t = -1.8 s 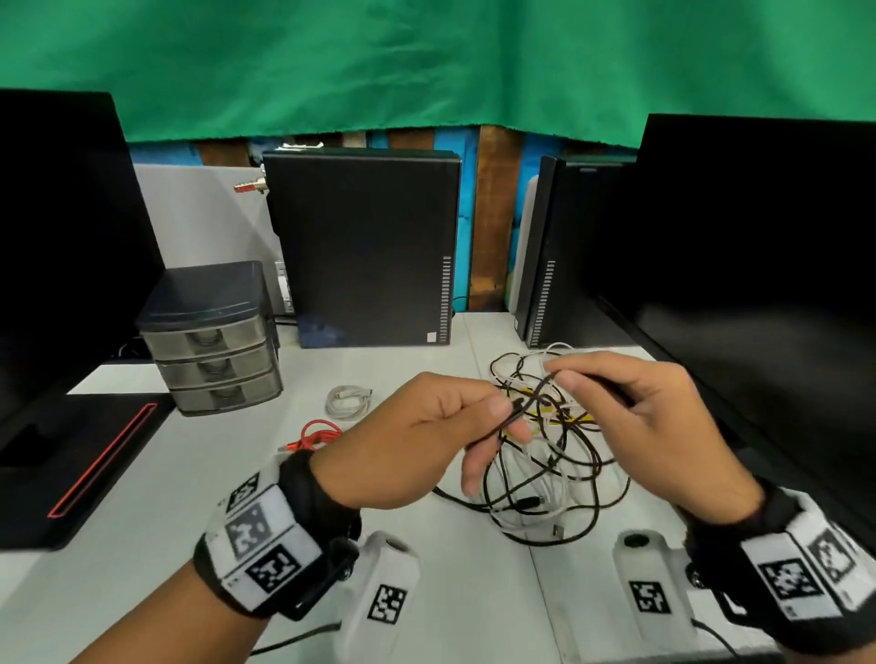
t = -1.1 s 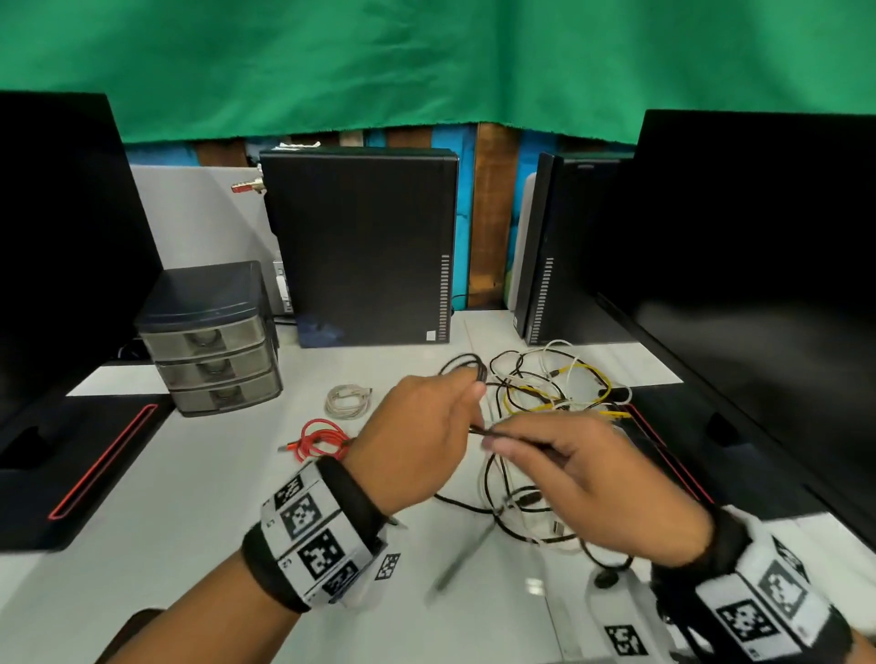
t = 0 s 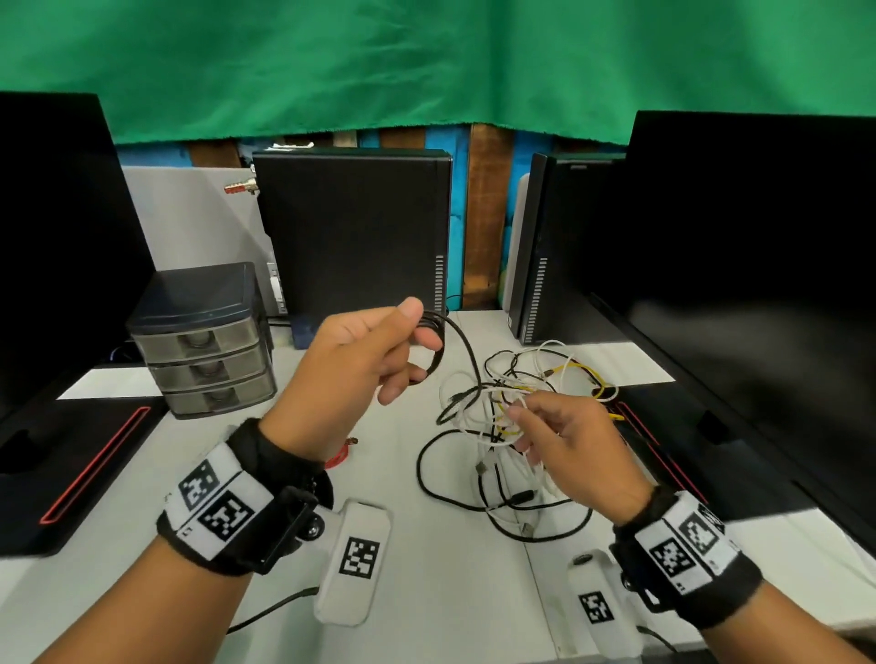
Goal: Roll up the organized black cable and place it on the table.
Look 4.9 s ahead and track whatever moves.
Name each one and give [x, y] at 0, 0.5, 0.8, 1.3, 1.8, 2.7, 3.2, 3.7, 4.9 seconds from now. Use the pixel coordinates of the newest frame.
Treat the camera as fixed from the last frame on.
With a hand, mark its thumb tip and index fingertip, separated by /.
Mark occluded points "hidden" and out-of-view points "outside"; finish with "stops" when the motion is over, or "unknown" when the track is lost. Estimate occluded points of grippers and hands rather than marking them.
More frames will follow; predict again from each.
thin black USB cable: [441, 340] [241, 207] [372, 256] [363, 275] [394, 340] [444, 359] [480, 369] [501, 395] [489, 430]
left hand: [411, 296]/[433, 345] [174, 152]/[213, 180] [321, 222]/[362, 255] [316, 238]/[357, 268] [394, 297]/[420, 339] [444, 359]/[463, 400] [466, 351]/[516, 353] [502, 400]/[497, 429] [472, 373]/[487, 396]
right hand: [512, 408]/[508, 425] [589, 428]/[596, 453] [550, 342]/[550, 350] [433, 292]/[416, 279] [429, 427]/[411, 449] [462, 494]/[437, 516] [502, 423]/[488, 446] [485, 444]/[478, 478] [509, 408]/[487, 407]

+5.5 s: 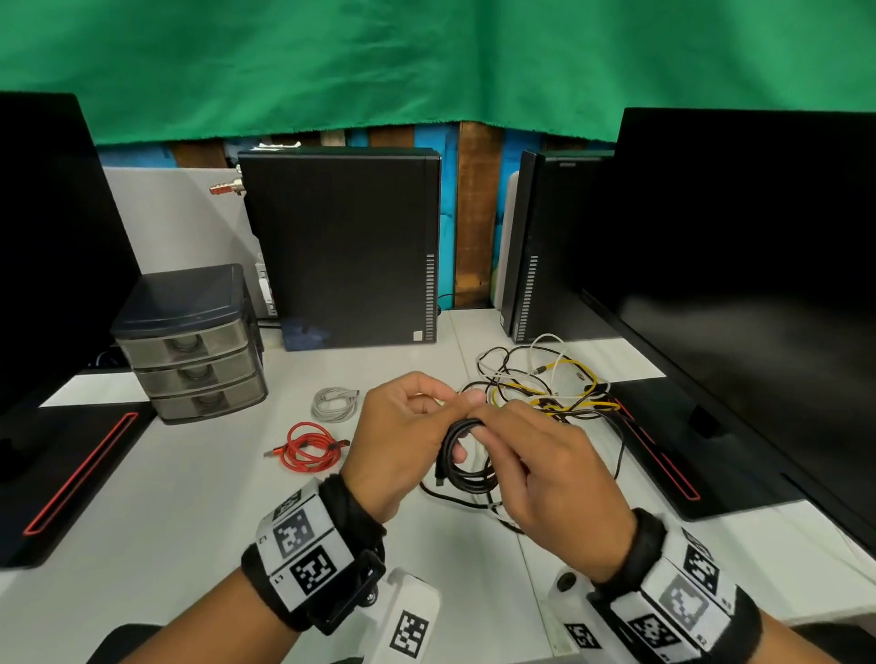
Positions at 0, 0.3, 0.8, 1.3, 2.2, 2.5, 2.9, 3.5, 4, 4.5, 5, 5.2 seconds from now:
thin black USB cable: [467, 456] [498, 425] [483, 428] [487, 421] [475, 435] [468, 443] [472, 433] [497, 408] [494, 393] [471, 409] [379, 410] [386, 403]
left hand: [477, 389]/[468, 404] [492, 393]/[505, 413] [479, 425]/[486, 424] [481, 413]/[492, 410] [489, 412]/[484, 399] [480, 392]/[465, 417] [463, 371]/[486, 410] [464, 426]/[489, 381] [446, 389]/[471, 385] [465, 406]/[476, 378] [317, 330]/[322, 328] [271, 316]/[278, 311]
right hand: [484, 429]/[468, 409] [513, 394]/[500, 392] [495, 411]/[494, 414] [503, 414]/[480, 401] [498, 420]/[467, 385] [474, 446]/[479, 423] [480, 425]/[501, 435] [511, 395]/[516, 407] [521, 384]/[538, 405] [510, 395]/[518, 415] [401, 389]/[397, 397] [401, 389]/[408, 388]

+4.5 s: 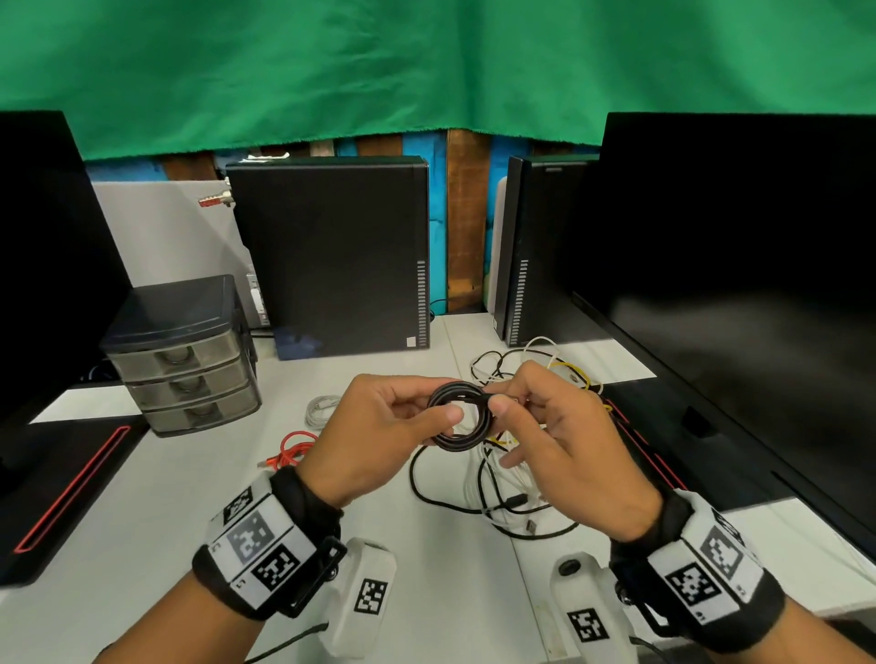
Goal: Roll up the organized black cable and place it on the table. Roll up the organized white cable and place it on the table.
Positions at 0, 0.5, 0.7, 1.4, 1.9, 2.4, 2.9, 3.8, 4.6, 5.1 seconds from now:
thin black USB cable: [460, 416] [372, 418] [380, 411] [371, 410] stops
white USB cable: hidden hidden hidden [520, 448] [520, 448] [531, 449] [591, 352] [527, 420] [503, 414] [477, 439]
tangle of black, yellow and white cables: [509, 459] [509, 459] [509, 459] [522, 437] [528, 435] [538, 421] [540, 429] [537, 451] stops
left hand: [455, 413]/[465, 385] [307, 341]/[312, 338] [260, 327]/[268, 323] [462, 496]/[466, 488] [417, 480]/[427, 480] [527, 472]/[525, 462] [488, 472]/[486, 472] [534, 343]/[518, 391] [477, 381]/[470, 429] [452, 361]/[472, 399]
right hand: [498, 401]/[506, 420] [393, 396]/[390, 404] [395, 396]/[402, 395] [564, 393]/[555, 402] [538, 405]/[539, 417] [540, 416]/[565, 447] [641, 331]/[635, 363] [530, 394]/[519, 389] [535, 382]/[523, 382] [457, 479]/[469, 509]

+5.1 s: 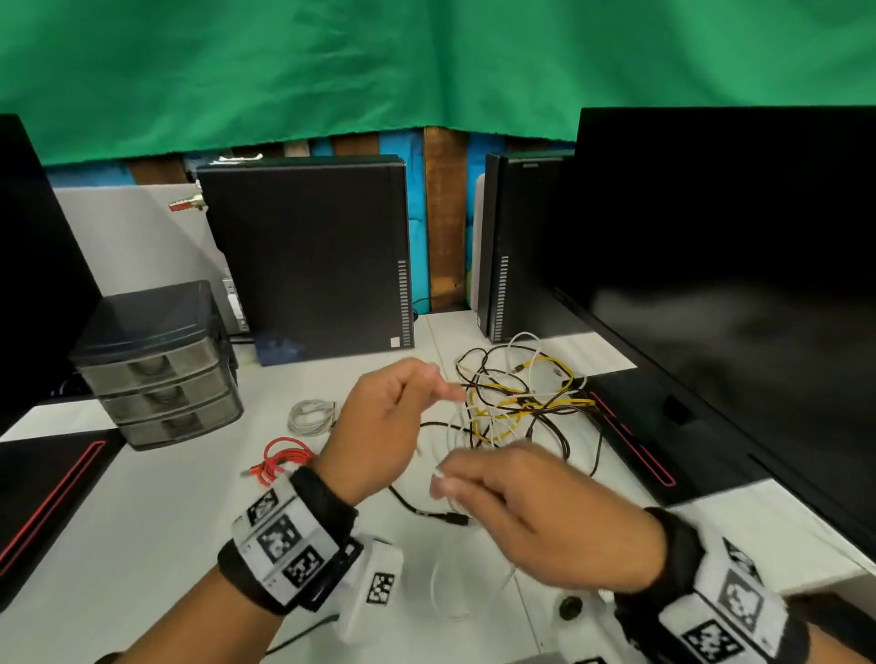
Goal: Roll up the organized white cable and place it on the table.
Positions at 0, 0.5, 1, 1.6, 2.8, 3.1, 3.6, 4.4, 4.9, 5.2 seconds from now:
white USB cable: [458, 438] [444, 407] [464, 422] [471, 432] [463, 429] [447, 432] [402, 409] [491, 420] [417, 384] [399, 378]
left hand: [431, 360]/[453, 397] [431, 354]/[471, 360] [459, 389]/[507, 417] [470, 399]/[514, 441] [448, 346]/[480, 437] [446, 364]/[443, 420] [419, 372]/[405, 398] [476, 396]/[515, 442] [406, 350]/[441, 350] [376, 346]/[403, 336]
right hand: [439, 479]/[452, 508] [447, 446]/[445, 477] [515, 376]/[503, 385] [534, 360]/[514, 374] [484, 439]/[475, 431] [534, 361]/[520, 390] [411, 515]/[461, 535] [529, 383]/[515, 402] [426, 497]/[464, 532] [435, 492]/[460, 512]

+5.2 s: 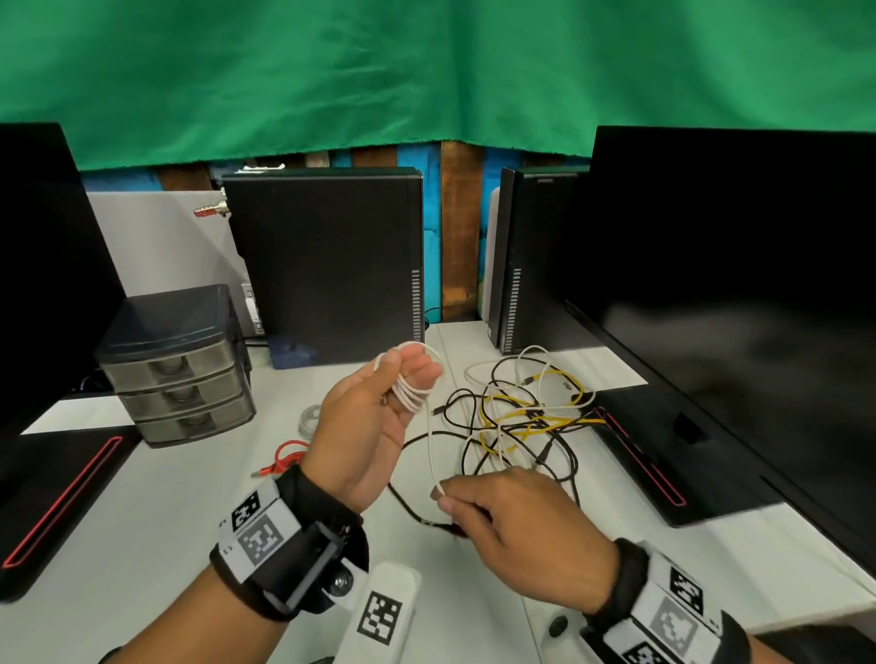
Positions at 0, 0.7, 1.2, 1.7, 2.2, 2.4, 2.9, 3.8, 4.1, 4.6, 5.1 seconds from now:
white USB cable: [412, 383] [462, 422] [435, 406] [469, 447] [463, 436] [480, 437] [486, 451] [515, 429] [500, 440] [496, 445] [477, 456]
left hand: [390, 351]/[416, 342] [479, 434]/[448, 444] [423, 370]/[440, 384] [466, 393]/[485, 469] [442, 367]/[471, 437] [468, 386]/[496, 450] [440, 402]/[477, 427] [472, 436]/[498, 444] [477, 405]/[508, 420] [490, 437]/[498, 430] [489, 446]/[500, 421]
right hand: [444, 498]/[467, 519] [525, 394]/[517, 407] [465, 481]/[462, 489] [473, 437]/[473, 445] [478, 418]/[467, 434] [497, 410]/[488, 448] [506, 405]/[504, 445] [531, 373]/[534, 428] [517, 400]/[512, 430] [503, 410]/[504, 438] [494, 418]/[496, 448]

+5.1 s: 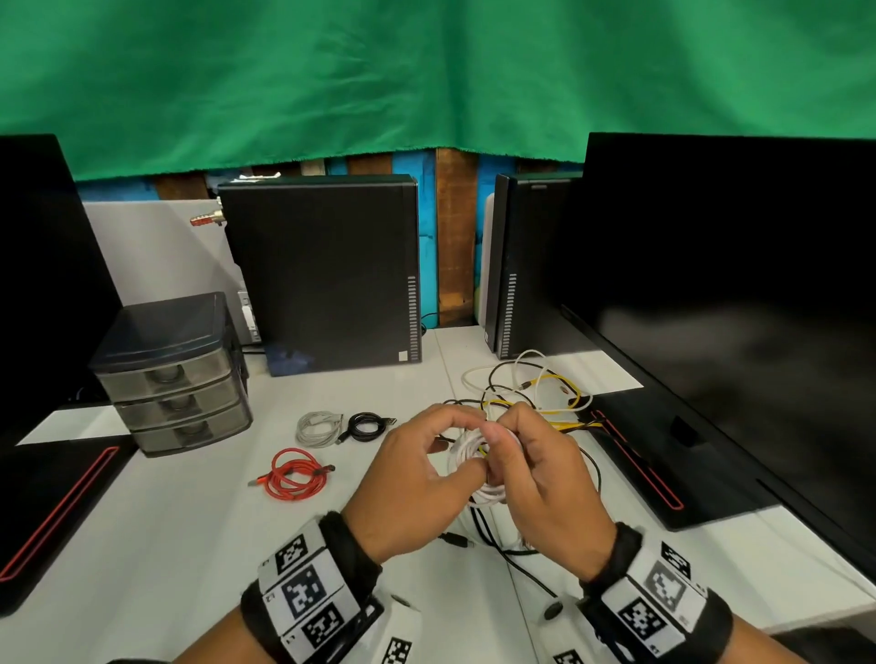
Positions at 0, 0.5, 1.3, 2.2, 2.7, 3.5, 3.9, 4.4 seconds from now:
white USB cable: [475, 463] [498, 449] [491, 451] [491, 459] [476, 462] [473, 437] [475, 435] [464, 458]
left hand: [487, 453]/[497, 427] [481, 464]/[487, 433] [475, 440]/[493, 419] [479, 448]/[484, 428] [482, 476]/[488, 432] [471, 434]/[466, 401] [452, 420]/[472, 403] [466, 439]/[475, 419]
right hand: [491, 425]/[493, 455] [508, 400]/[507, 439] [509, 414]/[502, 430] [513, 408]/[518, 429] [492, 429]/[515, 455] [498, 422]/[471, 427] [493, 424]/[475, 403] [490, 438]/[488, 431]

